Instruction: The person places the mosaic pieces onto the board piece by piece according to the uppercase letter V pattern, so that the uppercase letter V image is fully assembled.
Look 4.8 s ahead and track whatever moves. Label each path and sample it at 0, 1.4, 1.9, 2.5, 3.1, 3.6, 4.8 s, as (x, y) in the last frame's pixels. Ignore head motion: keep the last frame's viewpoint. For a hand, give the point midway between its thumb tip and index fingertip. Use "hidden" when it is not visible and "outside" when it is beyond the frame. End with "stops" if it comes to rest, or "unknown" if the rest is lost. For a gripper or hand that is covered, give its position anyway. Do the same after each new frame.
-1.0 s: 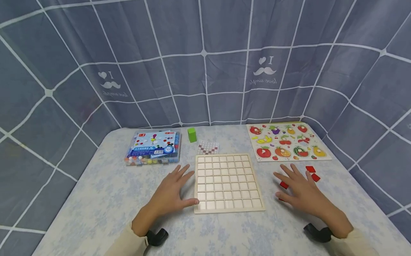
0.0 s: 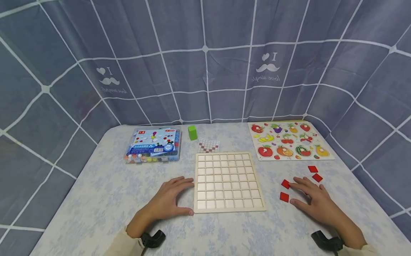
red square mosaic tile: (286, 184) (289, 185) (289, 186) (290, 186) (267, 168) (232, 162) (202, 173)
right hand: (288, 195) (291, 188) (291, 191) (291, 191) (269, 171) (233, 166) (202, 175)

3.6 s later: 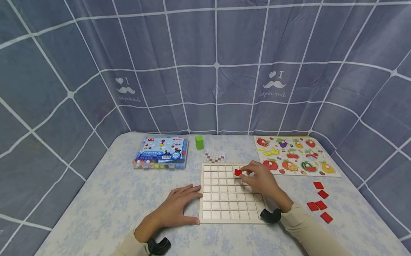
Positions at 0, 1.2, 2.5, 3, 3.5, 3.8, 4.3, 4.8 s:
red square mosaic tile: (238, 172) (207, 181) stops
right hand: (239, 175) (207, 183) (207, 183) (226, 184) (276, 198) (282, 207) (288, 215) (290, 217)

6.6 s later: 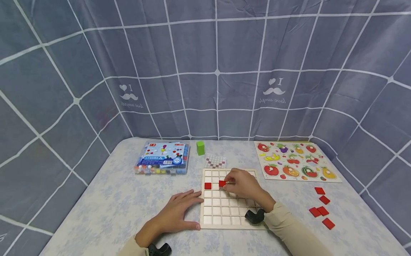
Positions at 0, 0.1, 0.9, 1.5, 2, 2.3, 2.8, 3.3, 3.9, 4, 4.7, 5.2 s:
red square mosaic tile: (222, 183) (219, 186) (216, 193) stops
right hand: (223, 186) (220, 189) (217, 196) (216, 196) (214, 196) (214, 195) (214, 195) (215, 195) (215, 193) (218, 192) (301, 187) (321, 191)

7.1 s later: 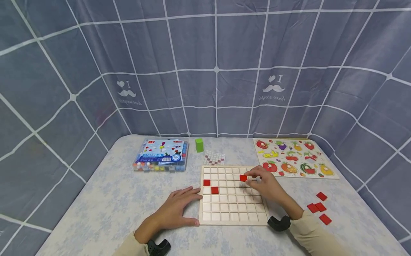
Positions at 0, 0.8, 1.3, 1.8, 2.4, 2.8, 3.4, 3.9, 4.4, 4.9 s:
red square mosaic tile: (243, 178) (222, 198) stops
right hand: (243, 179) (221, 199) (224, 200) (224, 201) (223, 200) (223, 200) (247, 187) (324, 197) stops

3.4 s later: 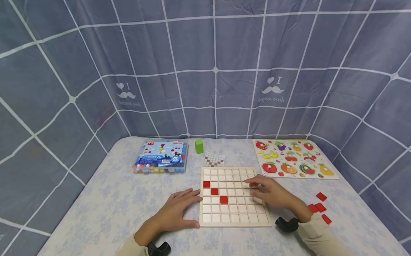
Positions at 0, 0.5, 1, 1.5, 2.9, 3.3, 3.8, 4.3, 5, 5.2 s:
red square mosaic tile: (321, 196) (321, 196) (321, 196) (321, 196) (277, 184) (248, 192) (234, 204) (233, 208) stops
right hand: (247, 188) (323, 197) (322, 200) (322, 200) (277, 187) (247, 194) (233, 206) (231, 210) stops

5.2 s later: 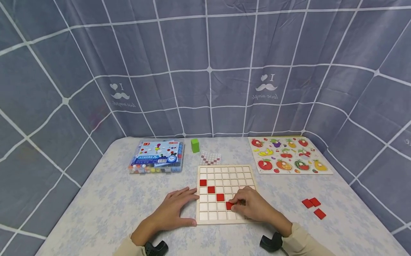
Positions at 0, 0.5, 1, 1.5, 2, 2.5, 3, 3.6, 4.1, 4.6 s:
red square mosaic tile: (315, 202) (315, 202) (315, 202) (315, 202) (315, 202) (311, 199) (311, 199) (311, 192) (288, 176) (251, 184)
right hand: (228, 208) (226, 206) (229, 205) (282, 197) (313, 199) (311, 202) (311, 200) (312, 194) (289, 179) (252, 185)

